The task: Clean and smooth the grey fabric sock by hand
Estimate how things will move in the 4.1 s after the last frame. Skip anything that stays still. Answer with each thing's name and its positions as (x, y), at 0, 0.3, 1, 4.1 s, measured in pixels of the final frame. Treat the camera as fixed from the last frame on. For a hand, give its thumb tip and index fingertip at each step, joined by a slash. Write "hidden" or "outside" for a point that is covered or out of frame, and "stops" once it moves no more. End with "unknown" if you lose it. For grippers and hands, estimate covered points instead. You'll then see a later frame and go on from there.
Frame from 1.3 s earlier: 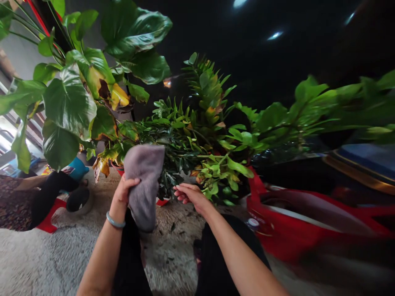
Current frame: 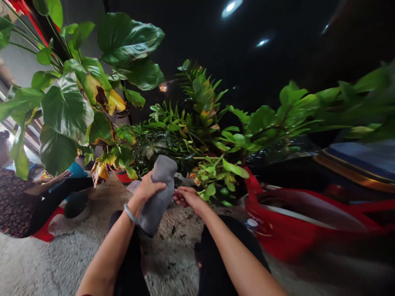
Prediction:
grey fabric sock: (157, 196) (144, 180) (148, 176) (140, 189)
left hand: (167, 186)/(163, 176) (141, 177)/(138, 169) (146, 173)/(143, 167) (137, 183)/(135, 179)
right hand: (174, 192)/(176, 195) (171, 191)/(171, 194) (169, 193)/(171, 197) (169, 192)/(167, 194)

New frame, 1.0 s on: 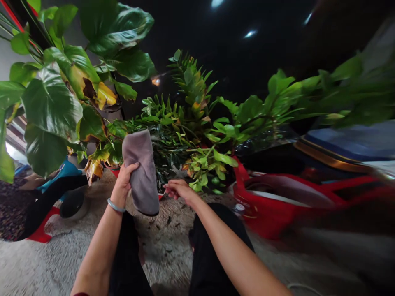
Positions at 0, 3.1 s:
grey fabric sock: (142, 171) (135, 184)
left hand: (140, 168)/(137, 163) (131, 179)/(129, 175)

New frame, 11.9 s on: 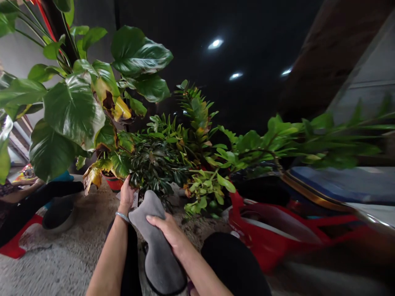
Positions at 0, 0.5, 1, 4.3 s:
grey fabric sock: (159, 243) (173, 224) hidden (152, 217)
right hand: (148, 211)/(147, 210) (169, 198)/(168, 202) unknown

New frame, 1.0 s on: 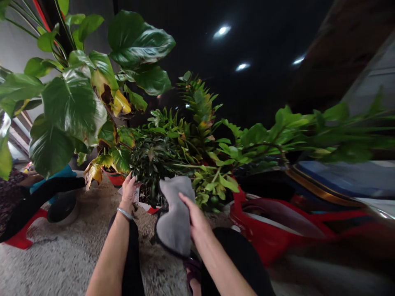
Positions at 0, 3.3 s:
left hand: (136, 177)/(135, 172) (133, 178)/(134, 180)

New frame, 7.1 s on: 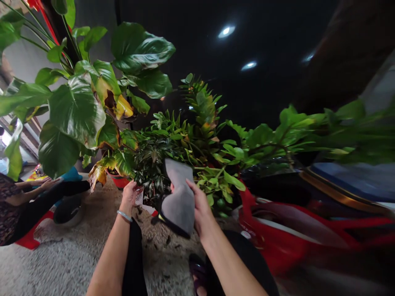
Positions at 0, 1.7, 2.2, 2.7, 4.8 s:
grey fabric sock: (180, 199) (160, 239) (158, 234) (155, 223) (152, 205)
right hand: (181, 179)/(172, 181) (149, 211)/(147, 209) (147, 210)/(145, 206) (146, 203)/(146, 203) (145, 190)/(145, 190)

